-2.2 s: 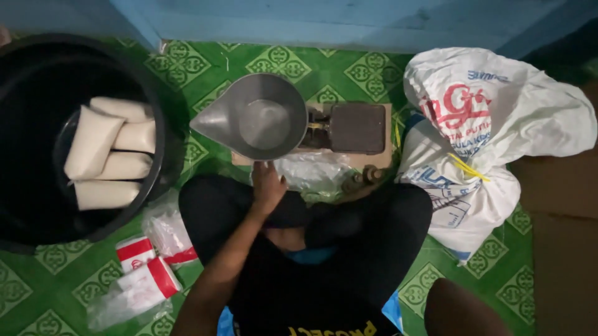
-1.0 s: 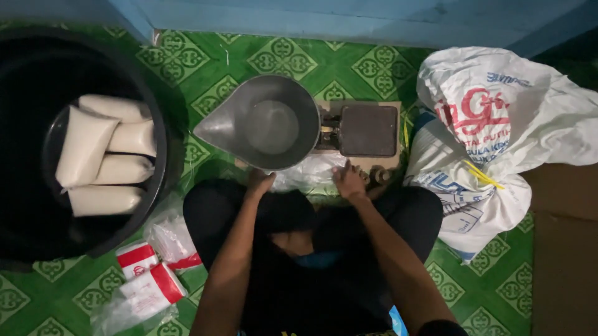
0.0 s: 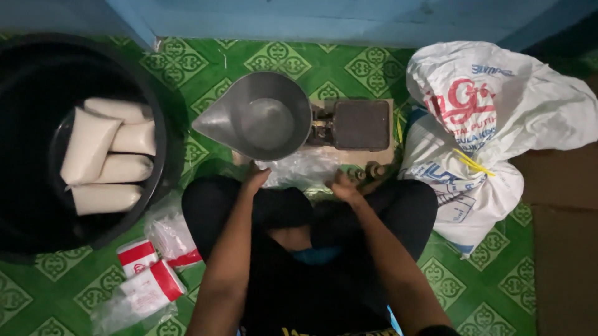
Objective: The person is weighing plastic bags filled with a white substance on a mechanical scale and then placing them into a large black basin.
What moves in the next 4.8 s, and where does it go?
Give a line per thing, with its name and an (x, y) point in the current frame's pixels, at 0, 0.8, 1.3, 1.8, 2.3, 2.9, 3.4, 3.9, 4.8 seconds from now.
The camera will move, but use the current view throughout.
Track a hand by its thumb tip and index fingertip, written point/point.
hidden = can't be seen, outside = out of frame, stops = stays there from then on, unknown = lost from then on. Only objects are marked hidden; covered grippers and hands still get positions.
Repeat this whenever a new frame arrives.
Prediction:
left hand: (273, 168)/(255, 162) (268, 172)/(258, 158) (260, 209)/(261, 200) (229, 176)/(218, 152) stops
right hand: (325, 182)/(331, 170) (340, 172)/(349, 158) (347, 178)/(355, 169) (375, 163)/(387, 137) stops

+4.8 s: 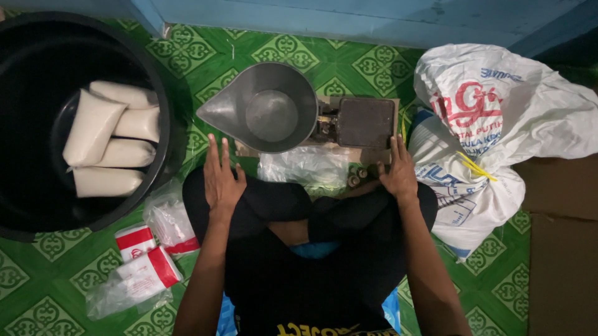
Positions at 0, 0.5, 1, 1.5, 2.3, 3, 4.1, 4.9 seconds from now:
left hand: (237, 164)/(225, 138) (237, 165)/(225, 138) (237, 164)/(225, 138) (236, 164)/(226, 138) (238, 165)/(231, 140) (239, 166)/(241, 141) (282, 176)/(285, 159) (263, 152)/(269, 150)
right hand: (380, 164)/(393, 136) (380, 165)/(393, 137) (379, 164)/(392, 137) (380, 164)/(392, 136) (380, 165)/(392, 136) (379, 165)/(392, 137) (386, 149)/(396, 142) (393, 146)/(396, 139)

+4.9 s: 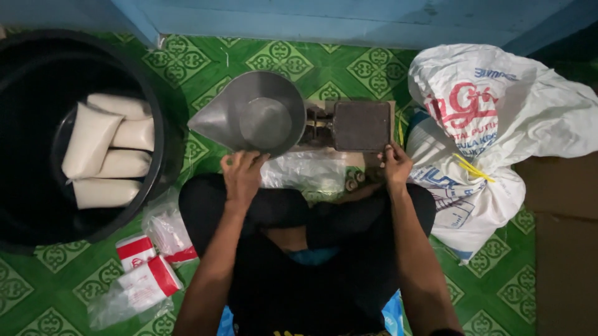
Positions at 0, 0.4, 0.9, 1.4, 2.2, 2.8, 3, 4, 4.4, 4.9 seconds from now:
left hand: (258, 157)/(265, 156) (262, 157)/(271, 156) (268, 178)/(264, 159) (264, 177)/(264, 158) (261, 177)/(262, 158) (261, 178)/(262, 158) (261, 178)/(262, 159) (261, 178)/(262, 159) (260, 177)/(261, 158) (263, 164)/(254, 146)
right hand: (390, 149)/(393, 141) (390, 147)/(392, 143) (366, 168)/(379, 145) (360, 177)/(372, 149) (360, 176)/(372, 149) (360, 175)/(372, 149) (360, 176)/(372, 148) (360, 176)/(373, 148) (361, 176)/(373, 149) (384, 151)/(399, 145)

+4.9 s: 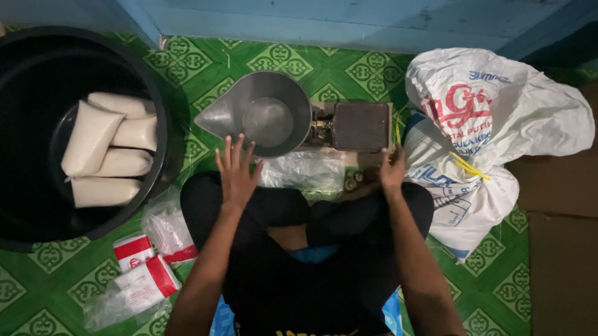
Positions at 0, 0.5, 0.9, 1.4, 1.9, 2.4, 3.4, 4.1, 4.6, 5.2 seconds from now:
left hand: (264, 162)/(255, 144) (262, 153)/(260, 151) (265, 156)/(257, 143) (249, 159)/(216, 136) (245, 157)/(211, 136) stops
right hand: (381, 150)/(395, 145) (386, 149)/(387, 146) (389, 147)/(387, 145) (383, 147)/(396, 138) (382, 149)/(394, 138) (381, 150)/(392, 139) stops

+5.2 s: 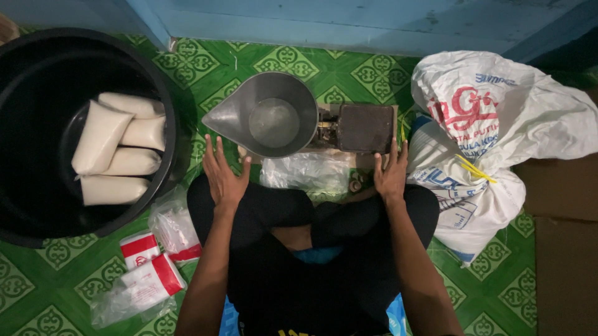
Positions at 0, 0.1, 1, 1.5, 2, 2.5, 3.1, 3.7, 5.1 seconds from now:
right hand: (377, 155)/(395, 138) (377, 155)/(395, 138) (376, 155)/(394, 138) (377, 157)/(394, 139) (376, 157)/(392, 139) (376, 157)/(394, 140) (375, 156)/(393, 140) (376, 156)/(393, 140) (336, 128)/(334, 122)

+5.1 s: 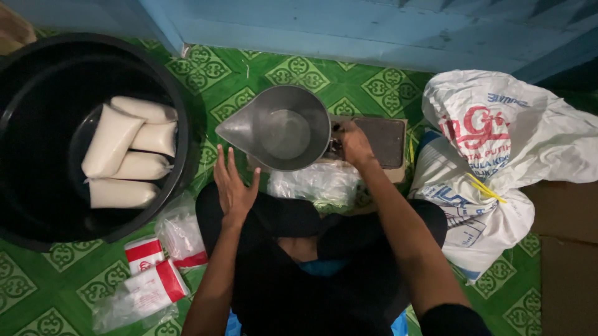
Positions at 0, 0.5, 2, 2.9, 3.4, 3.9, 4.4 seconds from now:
left hand: (260, 168)/(230, 148) (259, 170)/(230, 148) (261, 171)/(237, 149) (290, 166)/(301, 179) (288, 166)/(297, 178) (291, 164)/(298, 179) (265, 172)/(260, 188)
right hand: (347, 142)/(345, 136) (338, 149)/(338, 138) (370, 161)/(377, 151) (402, 161)/(399, 161) (406, 160)/(403, 163) (407, 158)/(405, 156) (407, 171)/(414, 161)

